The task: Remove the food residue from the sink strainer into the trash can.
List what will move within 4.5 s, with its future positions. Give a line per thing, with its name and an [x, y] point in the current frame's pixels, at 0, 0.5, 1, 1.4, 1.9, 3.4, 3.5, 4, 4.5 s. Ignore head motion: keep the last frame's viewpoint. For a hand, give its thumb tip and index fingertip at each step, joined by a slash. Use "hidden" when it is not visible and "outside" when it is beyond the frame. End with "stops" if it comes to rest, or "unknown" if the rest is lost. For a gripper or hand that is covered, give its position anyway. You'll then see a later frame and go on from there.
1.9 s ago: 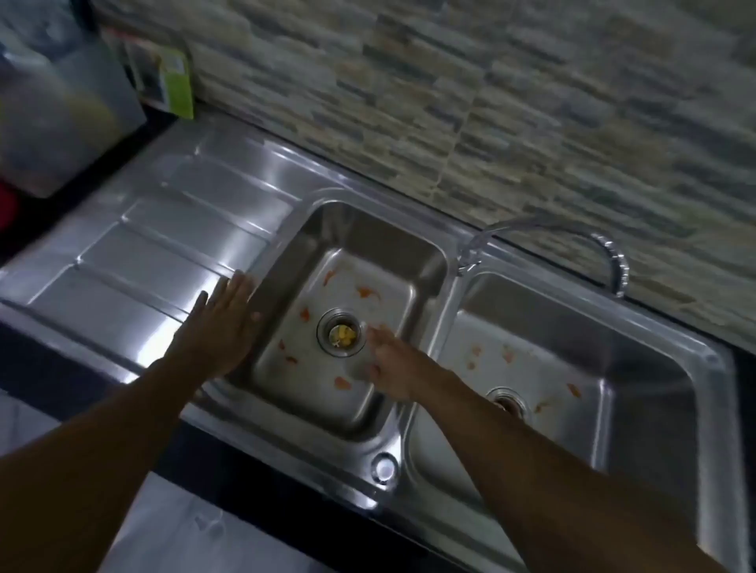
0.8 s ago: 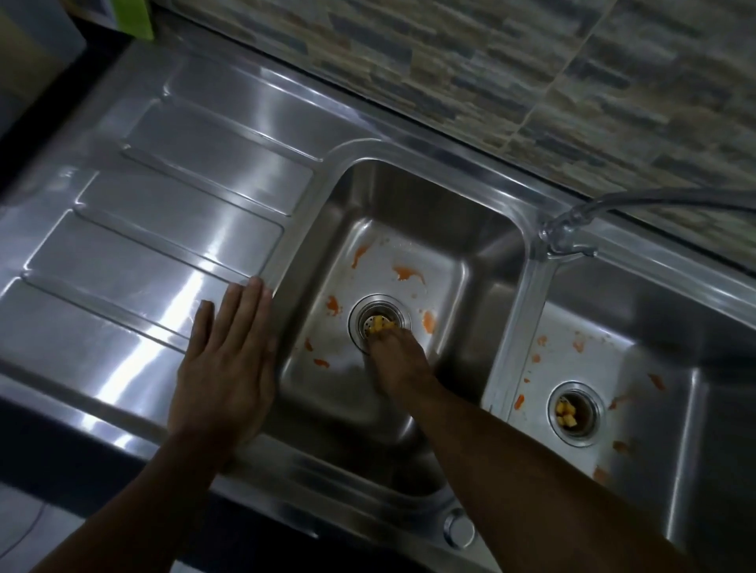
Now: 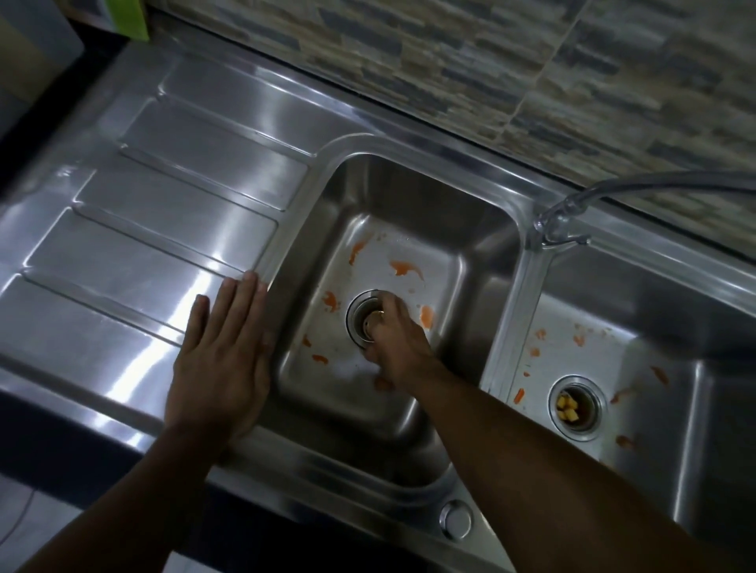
small metal sink strainer basket: [374, 323] [372, 325] [510, 345] [596, 425] [521, 427] [528, 430] stops
small metal sink strainer basket: [573, 406] [573, 406] [573, 406] [573, 406] [573, 406] [574, 405] [574, 404] [575, 407] [604, 436]
left hand: [270, 341]/[259, 288] [266, 343]/[259, 290] [368, 366]/[357, 308] [556, 374]/[551, 320] [552, 369]/[552, 324] stops
right hand: [369, 349]/[372, 322] [376, 361]/[368, 302] [505, 389]/[531, 304] [578, 459]/[614, 392] [526, 460]/[541, 399] [570, 424]/[575, 414] [571, 425]/[577, 414] [572, 425]/[578, 407] [602, 457]/[612, 427]

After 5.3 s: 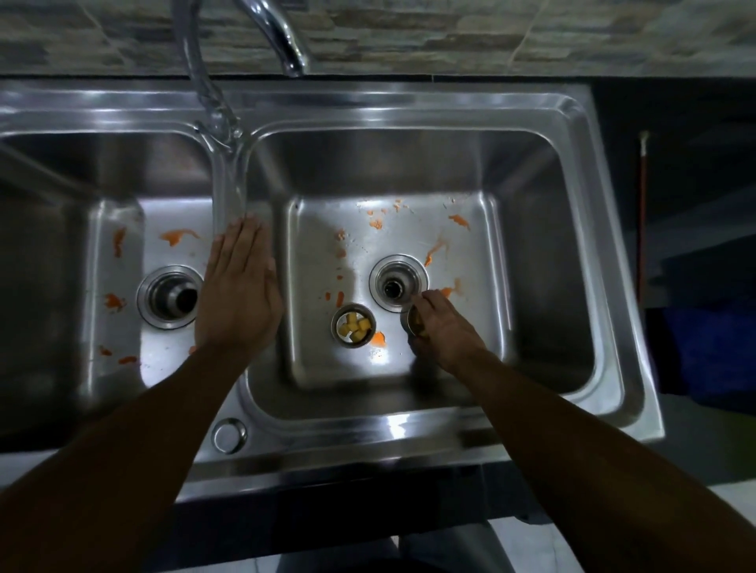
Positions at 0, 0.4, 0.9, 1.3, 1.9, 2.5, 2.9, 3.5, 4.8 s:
small metal sink strainer basket: [353, 325] [353, 325] [353, 325] [353, 325] [353, 325] [353, 325] [353, 325] [354, 324] [614, 423]
thin red paintbrush: [640, 219] [640, 219] [640, 219] [640, 219] [640, 219] [643, 213] [568, 210] [460, 362] outside
left hand: [268, 262]/[258, 226] [299, 276]/[266, 227] [495, 385]/[481, 348] [521, 395]/[499, 360] [521, 396]/[496, 353] [501, 404]/[482, 365] [373, 389]/[367, 358] [341, 355]/[336, 310] [658, 509]/[675, 443]
right hand: [412, 342]/[413, 293] [445, 327]/[449, 292] [624, 337]/[630, 297] [672, 348]/[738, 316] [674, 348]/[721, 317] [637, 254]/[657, 246] [564, 261]/[580, 239] [441, 386]/[435, 380] outside

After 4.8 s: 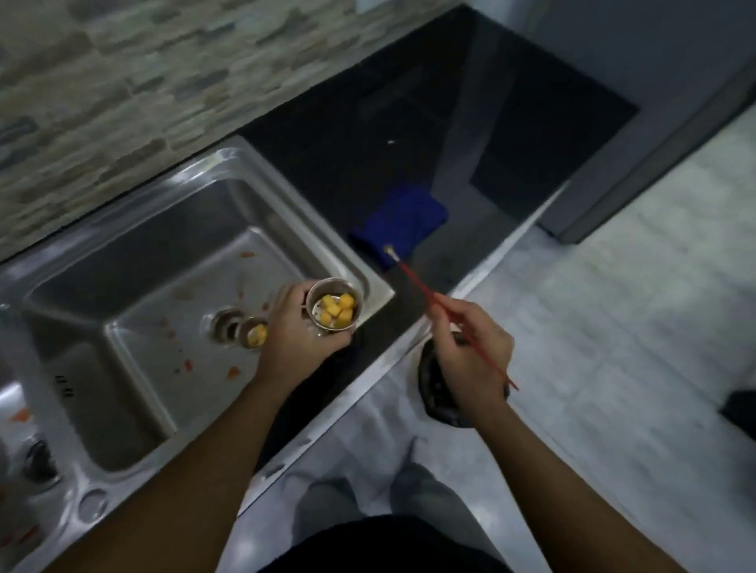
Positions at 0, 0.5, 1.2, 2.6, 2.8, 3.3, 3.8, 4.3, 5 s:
small metal sink strainer basket: [333, 306] [503, 342] [484, 354] [465, 373] [462, 372] [462, 373] [463, 375] [464, 373] [471, 368]
thin red paintbrush: [450, 317] [642, 400] [536, 388] [512, 397] [515, 397] [510, 398] [512, 398] [511, 402] [530, 408]
left hand: [354, 332]/[327, 291] [520, 370]/[517, 322] [491, 366]/[494, 336] [472, 382]/[473, 358] [468, 382]/[469, 358] [468, 384]/[470, 360] [472, 384]/[472, 362] [471, 383]/[475, 360] [482, 386]/[478, 352]
right hand: [441, 308]/[436, 295] [623, 381]/[617, 367] [522, 379]/[519, 367] [499, 389]/[496, 379] [505, 389]/[503, 381] [500, 389]/[496, 382] [500, 390]/[497, 382] [500, 393]/[496, 385] [524, 401]/[518, 392]

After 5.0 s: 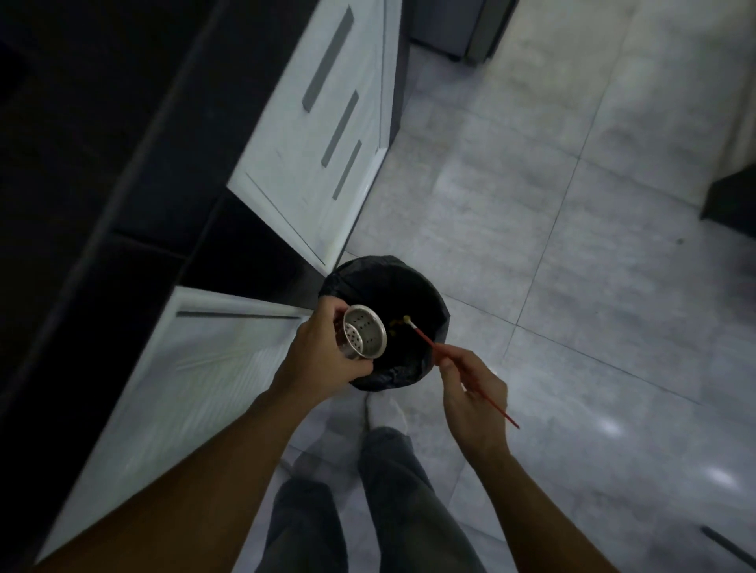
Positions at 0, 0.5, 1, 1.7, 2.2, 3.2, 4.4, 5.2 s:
small metal sink strainer basket: [361, 332] [186, 352] outside outside outside stops
small metal sink strainer basket: hidden outside outside outside outside outside [361, 292] [368, 320]
thin red paintbrush: [461, 371] [481, 399] hidden outside outside hidden [448, 373] [441, 381]
left hand: [375, 367]/[351, 313] [212, 473]/[95, 313] outside outside outside outside [366, 331]/[356, 257] [373, 347]/[366, 297]
right hand: [450, 360]/[438, 348] [442, 361]/[400, 332] unknown

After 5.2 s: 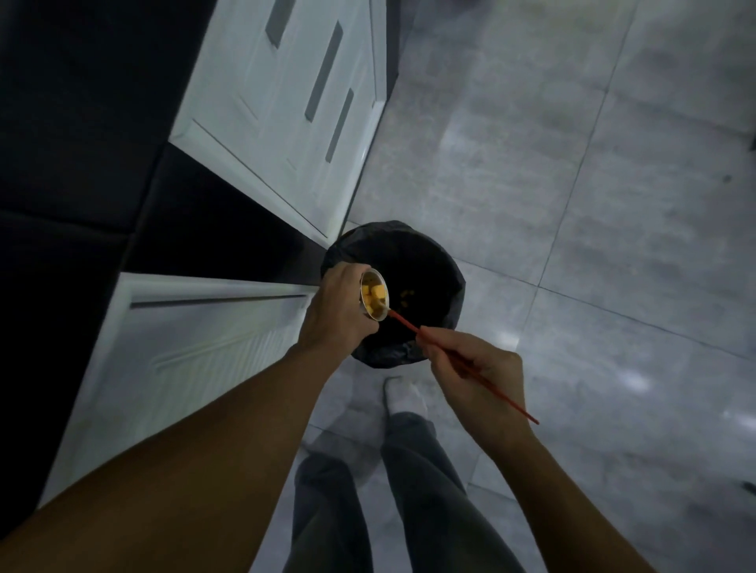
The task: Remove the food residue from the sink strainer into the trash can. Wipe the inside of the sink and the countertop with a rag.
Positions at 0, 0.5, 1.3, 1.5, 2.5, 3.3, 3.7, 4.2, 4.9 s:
small metal sink strainer basket: [372, 294] [360, 300] [372, 311] [370, 313] [353, 313] [327, 320] hidden outside outside
thin red paintbrush: [458, 360] [454, 362] [439, 364] [440, 358] [467, 365] [519, 404] hidden hidden outside
left hand: [379, 324]/[368, 269] [362, 331]/[358, 278] [374, 343]/[376, 289] [373, 344]/[376, 293] [356, 345]/[348, 292] [348, 374]/[313, 263] unknown
right hand: [435, 346]/[427, 329] [433, 349]/[426, 331] [408, 352]/[399, 336] [415, 346]/[407, 329] [437, 351]/[430, 336] [488, 385]/[476, 361] unknown

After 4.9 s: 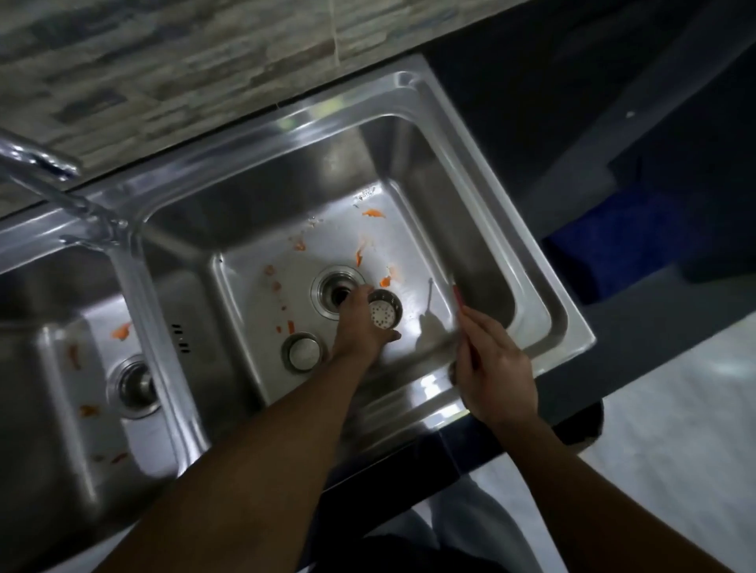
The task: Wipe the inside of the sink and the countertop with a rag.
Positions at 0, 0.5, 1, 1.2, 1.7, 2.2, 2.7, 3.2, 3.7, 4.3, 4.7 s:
thin red paintbrush: [472, 343] [469, 335] [493, 323] [540, 247] [519, 155] [508, 146] stops
blue rag: [620, 242] [620, 242] [620, 242] [620, 242] [620, 242] [620, 242] [620, 242] [620, 242] [612, 243] [471, 317] [178, 392]
left hand: [403, 337]/[373, 292] [405, 334]/[352, 293] [432, 356]/[425, 347] [480, 363]/[464, 356] [468, 363]/[451, 342] [471, 363]/[453, 341] [509, 318]/[495, 292] [610, 296]/[591, 234] [594, 280]/[588, 249] [445, 342]/[433, 301] [133, 424]/[140, 391]
right hand: [464, 339]/[460, 315] [462, 339]/[457, 316] [493, 325]/[487, 300] [532, 268]/[534, 219] [544, 176]/[507, 133] [531, 161]/[496, 120] [628, 253]/[611, 210] [637, 289]/[642, 222] [605, 271]/[595, 223] [463, 319]/[454, 309] [214, 407]/[162, 379]

